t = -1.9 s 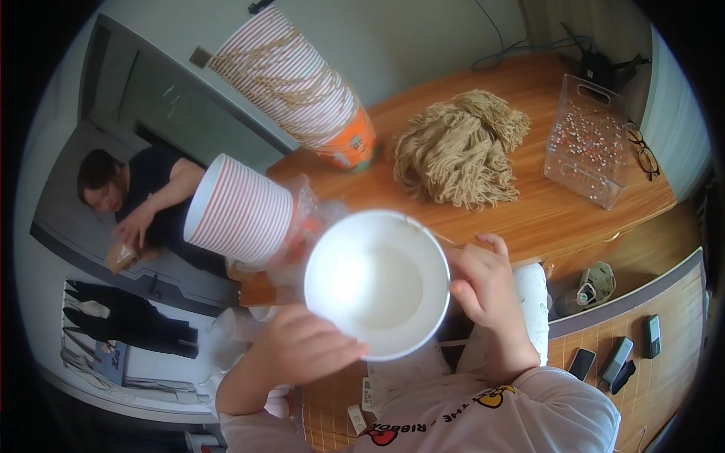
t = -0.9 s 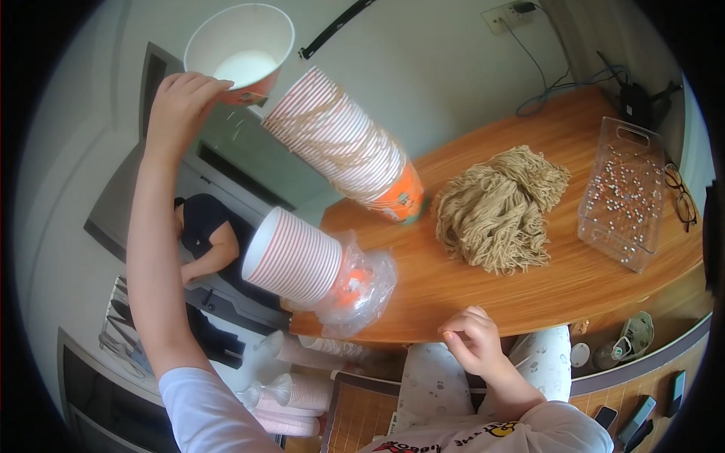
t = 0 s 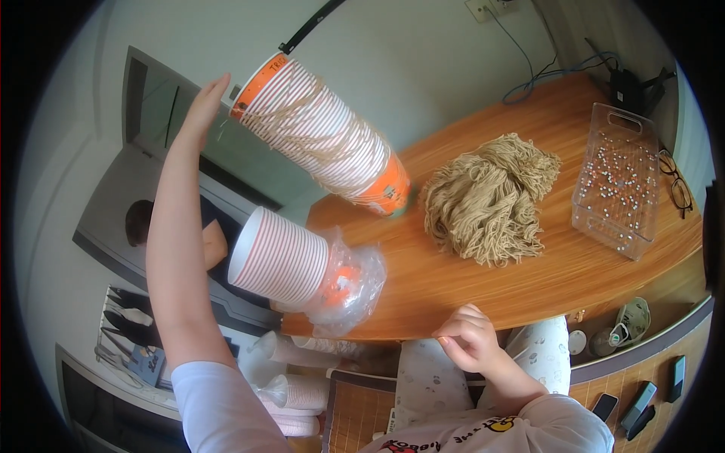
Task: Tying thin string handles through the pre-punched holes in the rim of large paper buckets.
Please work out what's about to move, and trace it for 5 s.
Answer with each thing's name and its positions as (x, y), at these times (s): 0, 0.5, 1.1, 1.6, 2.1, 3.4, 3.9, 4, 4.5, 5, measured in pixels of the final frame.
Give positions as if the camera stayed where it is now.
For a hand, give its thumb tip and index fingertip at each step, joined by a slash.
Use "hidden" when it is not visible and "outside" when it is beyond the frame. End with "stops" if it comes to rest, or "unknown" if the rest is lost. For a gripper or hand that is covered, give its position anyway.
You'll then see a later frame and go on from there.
orange paper bucket: (263, 86) (290, 83) (278, 88) (278, 88) (278, 88) hidden hidden hidden hidden hidden
orange paper bucket: (246, 246) (246, 246) (246, 246) (258, 237) (265, 230) (200, 229) (282, 317) (329, 315) (391, 286) (381, 286)
left hand: (213, 79)/(220, 73) (280, 77)/(285, 85) (240, 99)/(227, 111) (253, 264)/(262, 268) (262, 247)/(267, 251) (205, 273)/(198, 259) (304, 335)/(281, 303) (346, 335)/(336, 315) (366, 314)/(367, 311) (419, 340)/(344, 308)
right hand: (438, 337)/(440, 336) (445, 334)/(446, 332) (444, 341)/(446, 337) (446, 341)/(447, 339) (500, 282)/(505, 276) (513, 243)/(514, 227) (523, 237)/(525, 227) (523, 238)/(525, 233) (519, 244)/(527, 231) (523, 245)/(528, 231)

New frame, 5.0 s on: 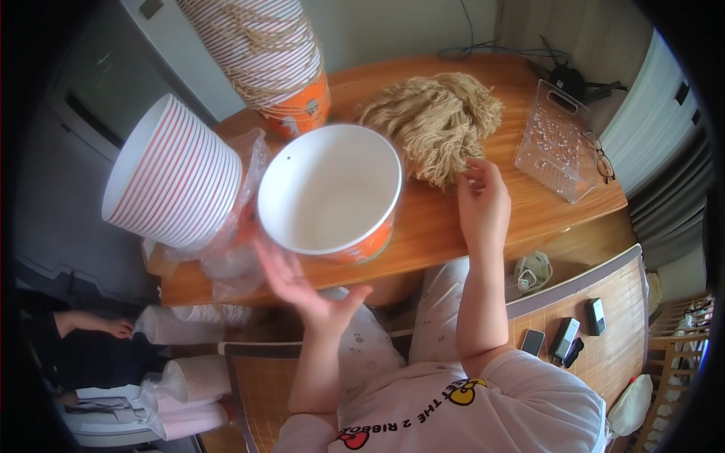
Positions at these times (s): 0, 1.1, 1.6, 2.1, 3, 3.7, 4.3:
orange paper bucket: (332, 195) (332, 195) (332, 195) (338, 211) (342, 209) (344, 209) (336, 214)
thin tan string: hidden hidden (381, 343) (371, 355) stops
left hand: (370, 287)/(256, 256) (412, 420)/(401, 332) (370, 350)/(378, 355) (339, 348)/(349, 352) (344, 344)/(353, 348) (350, 347)/(357, 349) (351, 347)/(357, 349)
right hand: (464, 178)/(471, 164) (442, 384)/(432, 386) (415, 328)/(403, 324) (409, 259)/(390, 245) (399, 256)/(386, 247) (402, 256)/(393, 246) (394, 263)/(390, 250)

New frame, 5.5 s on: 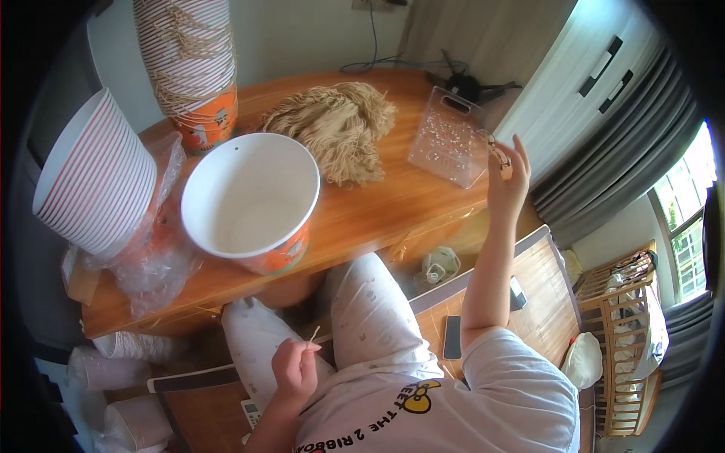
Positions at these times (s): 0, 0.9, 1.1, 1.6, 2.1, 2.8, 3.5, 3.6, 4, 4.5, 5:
thin tan string: (313, 336) (319, 321) (321, 317) (304, 288) (287, 268) (291, 267) (288, 244) (289, 244) (281, 246) (270, 250) hidden
left hand: (309, 349)/(314, 350) (318, 315)/(323, 320) (318, 318)/(323, 328) (310, 303)/(310, 310) (282, 276)/(289, 285) (288, 274)/(289, 276) (288, 263)/(289, 262) (291, 263)/(290, 262) (285, 261)/(280, 265) (276, 264)/(257, 253) (265, 256)/(253, 258)
right hand: (492, 157)/(497, 146) (318, 320)/(314, 319) (323, 314)/(323, 306) (324, 305)/(335, 280) (335, 281)/(344, 273) (335, 285)/(349, 278) (275, 292)/(274, 219) (273, 292)/(271, 219) (275, 278)/(263, 246) (280, 259)/(284, 239) (247, 268)/(229, 231)

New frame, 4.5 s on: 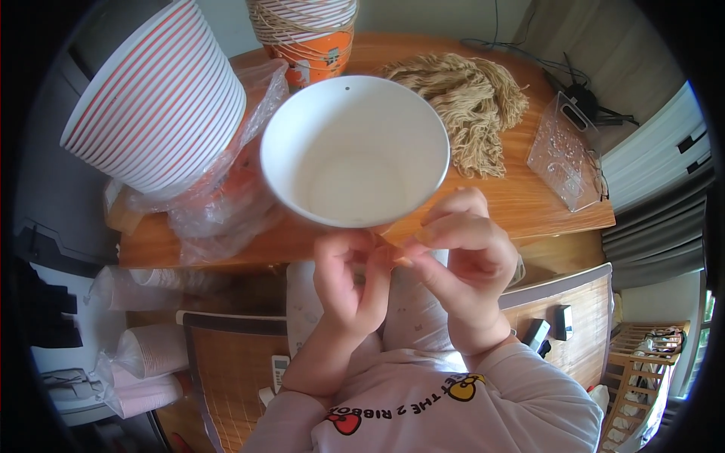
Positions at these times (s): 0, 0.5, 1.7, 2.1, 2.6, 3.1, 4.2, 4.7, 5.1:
thin tan string: (387, 240) hidden (367, 244) (374, 248) (351, 232) (367, 249) (363, 244) (360, 243) (356, 246)
left hand: (383, 252)/(365, 236) (372, 239)/(356, 238) (370, 280)/(375, 253) (375, 275)/(368, 259) (366, 261)/(375, 257) (355, 268)/(352, 250) (370, 273)/(362, 257) (368, 272)/(368, 254) (359, 269)/(353, 259)
right hand: (403, 258)/(420, 239) (356, 257)/(344, 207) (392, 286)/(383, 281) (394, 285)/(400, 272) (357, 295)/(359, 265) (386, 304)/(381, 303) (385, 281)/(398, 267) (378, 280)/(384, 269) (367, 274)/(378, 261)

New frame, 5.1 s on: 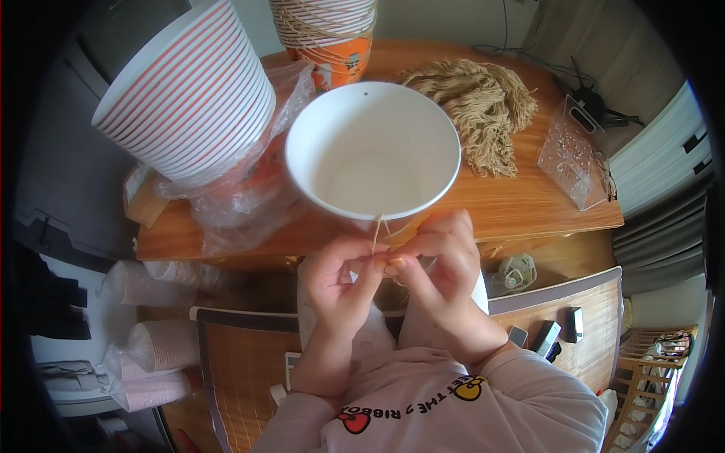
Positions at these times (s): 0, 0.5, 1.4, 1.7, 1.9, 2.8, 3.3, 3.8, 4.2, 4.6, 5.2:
left hand: (380, 257)/(375, 247) (352, 250)/(353, 244) (359, 255)/(354, 247) (350, 254)/(345, 239) (355, 253)/(349, 242) (360, 256)/(354, 248) (354, 250)/(349, 241) (376, 245)/(378, 230) (389, 245)/(389, 232) (387, 238)/(386, 230) (388, 248)/(388, 242)
right hand: (388, 260)/(399, 248) (372, 262)/(377, 240) (370, 252)/(386, 223) (372, 250)/(390, 232) (373, 248)/(384, 235) (379, 249)/(386, 232) (388, 249)/(409, 231) (393, 247)/(420, 237) (396, 241)/(422, 235) (395, 250)/(423, 243) (407, 257)/(439, 253)

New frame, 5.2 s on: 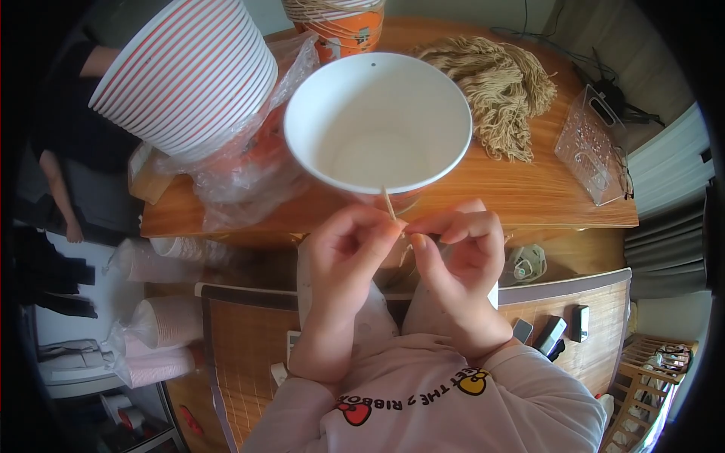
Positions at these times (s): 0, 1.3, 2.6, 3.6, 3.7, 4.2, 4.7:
orange paper bucket: (377, 129) (377, 129) (381, 136) (393, 284) (386, 316) (419, 254) (410, 179)
thin tan string: (393, 213) (394, 221) (385, 260) (427, 393) (418, 396) (452, 249) (432, 203)
left hand: (391, 228)/(391, 222) (390, 228)/(390, 221) (367, 211)/(385, 221) (321, 307)/(345, 229) (312, 320)/(345, 248) (305, 276)/(312, 244) (424, 311)/(453, 330)
right hand: (411, 239)/(445, 237) (401, 250)/(415, 230) (390, 312)/(393, 308) (527, 400)/(509, 401) (521, 370)/(515, 357) (561, 326)/(524, 325) (430, 327)/(434, 315)

